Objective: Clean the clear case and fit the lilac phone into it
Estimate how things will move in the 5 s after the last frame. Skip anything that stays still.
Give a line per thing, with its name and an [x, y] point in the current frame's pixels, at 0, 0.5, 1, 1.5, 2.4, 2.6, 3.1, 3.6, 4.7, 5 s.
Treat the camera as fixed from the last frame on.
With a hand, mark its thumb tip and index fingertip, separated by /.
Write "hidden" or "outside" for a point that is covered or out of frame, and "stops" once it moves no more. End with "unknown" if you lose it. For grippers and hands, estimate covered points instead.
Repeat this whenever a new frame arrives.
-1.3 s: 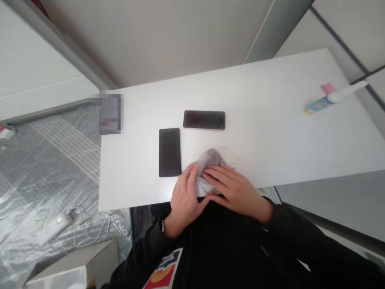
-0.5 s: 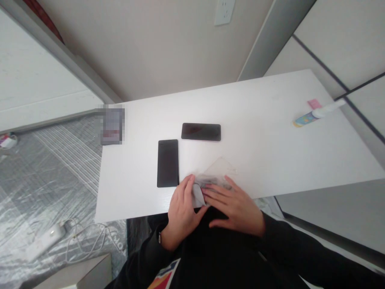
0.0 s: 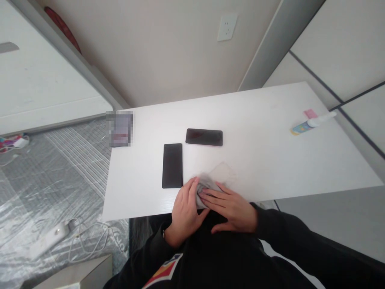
grey cleaning cloth: [206, 191] [208, 187] [209, 186] [206, 190] [214, 183] [208, 189] [207, 189] [207, 185] [209, 187] [212, 182]
right hand: [215, 218]/[207, 193] [212, 212]/[207, 191] [211, 209]/[207, 191] [205, 215]/[201, 189] [219, 206]/[210, 190] [220, 219]/[209, 194] [219, 216]/[208, 192] [213, 216]/[203, 191] [220, 207]/[211, 192] [215, 204]/[205, 187]

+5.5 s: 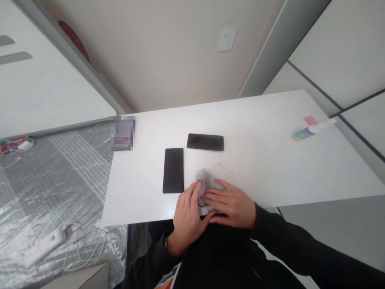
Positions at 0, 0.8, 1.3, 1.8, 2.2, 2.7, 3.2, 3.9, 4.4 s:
grey cleaning cloth: [209, 190] [212, 186] [224, 212] [226, 216] [225, 212] [213, 193] [218, 197] [221, 198] [224, 211]
left hand: [212, 206]/[199, 183] [213, 211]/[210, 193] [210, 207]/[213, 209] [210, 219]/[211, 208] [214, 218]/[207, 216] [201, 193]/[202, 191] [201, 214]/[201, 201] [199, 199]/[197, 200] [222, 210]/[214, 205]
right hand: [212, 212]/[205, 193] [224, 182]/[224, 181] [227, 215]/[224, 199] [240, 217]/[235, 217] [236, 211]/[231, 210] [233, 187]/[223, 190] [231, 209]/[228, 197] [237, 197]/[242, 202] [227, 233]/[229, 230]

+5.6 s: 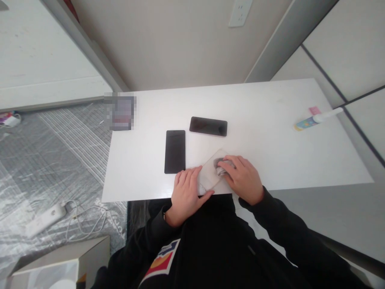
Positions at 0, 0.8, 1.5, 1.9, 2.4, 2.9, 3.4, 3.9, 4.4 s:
grey cleaning cloth: [223, 168] [222, 163] [225, 158] [213, 167] [219, 168] [215, 165] [206, 180] [214, 172] [221, 165]
right hand: [226, 170]/[218, 166] [221, 162]/[214, 162] [215, 164]/[213, 165] [206, 169]/[208, 168] [211, 170]/[211, 169] [217, 168]/[207, 171] [206, 175]/[206, 171] unknown

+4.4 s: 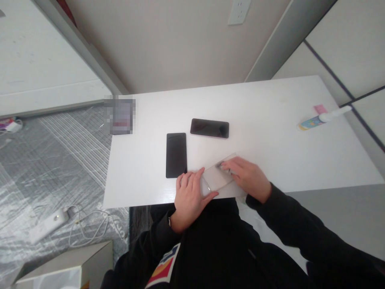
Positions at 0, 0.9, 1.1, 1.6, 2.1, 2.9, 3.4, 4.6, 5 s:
clear phone case: [221, 173] [219, 172] [215, 165] [221, 175] [224, 177] [224, 180] [222, 178] [209, 193] [226, 191]
grey cleaning cloth: [223, 168] [229, 175] [252, 173] [218, 189] [213, 194] [244, 167] [215, 193] [231, 182] [253, 201]
left hand: [217, 190]/[202, 170] [212, 187]/[203, 170] [203, 186]/[206, 174] [203, 186]/[211, 178] [206, 189]/[214, 181] [204, 190]/[214, 182] [206, 190]/[216, 182] [207, 199]/[210, 198] [216, 189]/[226, 183]
right hand: [220, 175]/[217, 177] [227, 177]/[224, 180] [245, 170]/[245, 167] [222, 190]/[207, 187] [223, 195]/[209, 191] [245, 183]/[224, 175] [236, 186]/[219, 184] [235, 176]/[219, 172] [248, 190]/[240, 186]

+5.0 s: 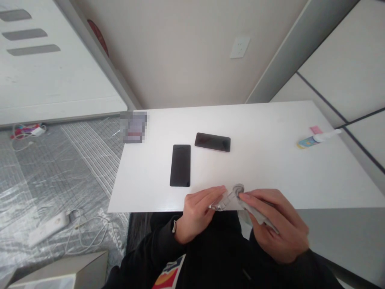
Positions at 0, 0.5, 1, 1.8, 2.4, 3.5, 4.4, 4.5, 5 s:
clear phone case: [227, 200] [226, 203] [225, 205] [231, 189] [225, 183] [225, 184] [225, 184] [226, 184] [225, 187]
grey cleaning cloth: [251, 208] [238, 189] [234, 205] [258, 186] [256, 176] [248, 173] [222, 191] [227, 191] [247, 172]
right hand: [247, 198]/[238, 192] [244, 203]/[226, 197] [244, 214]/[224, 213] [261, 182]/[247, 179] [258, 179]/[246, 170] [251, 181]/[233, 175] [236, 192]/[220, 188] [238, 190]/[222, 186] [247, 186]/[230, 178]

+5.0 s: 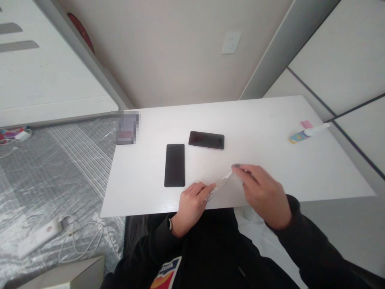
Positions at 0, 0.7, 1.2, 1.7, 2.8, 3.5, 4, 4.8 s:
clear phone case: [220, 185] [219, 182] [217, 196] [215, 187] [231, 178] [220, 180] [219, 177] [221, 174]
grey cleaning cloth: [240, 169] [240, 169] [246, 182] [239, 177] [250, 168] [217, 176] [228, 166] [209, 188]
left hand: [208, 190]/[215, 186] [209, 189]/[215, 185] [208, 195]/[217, 192] [207, 191]/[216, 183] [242, 209]/[235, 176] [217, 193]/[208, 166] [217, 194]/[201, 168] [215, 192]/[204, 166]
right hand: [240, 183]/[223, 176] [243, 178]/[225, 170] [245, 175]/[234, 170] [239, 194]/[223, 192] [243, 168]/[240, 164] [220, 177]/[213, 175] [222, 176]/[211, 171] [222, 180]/[212, 179]

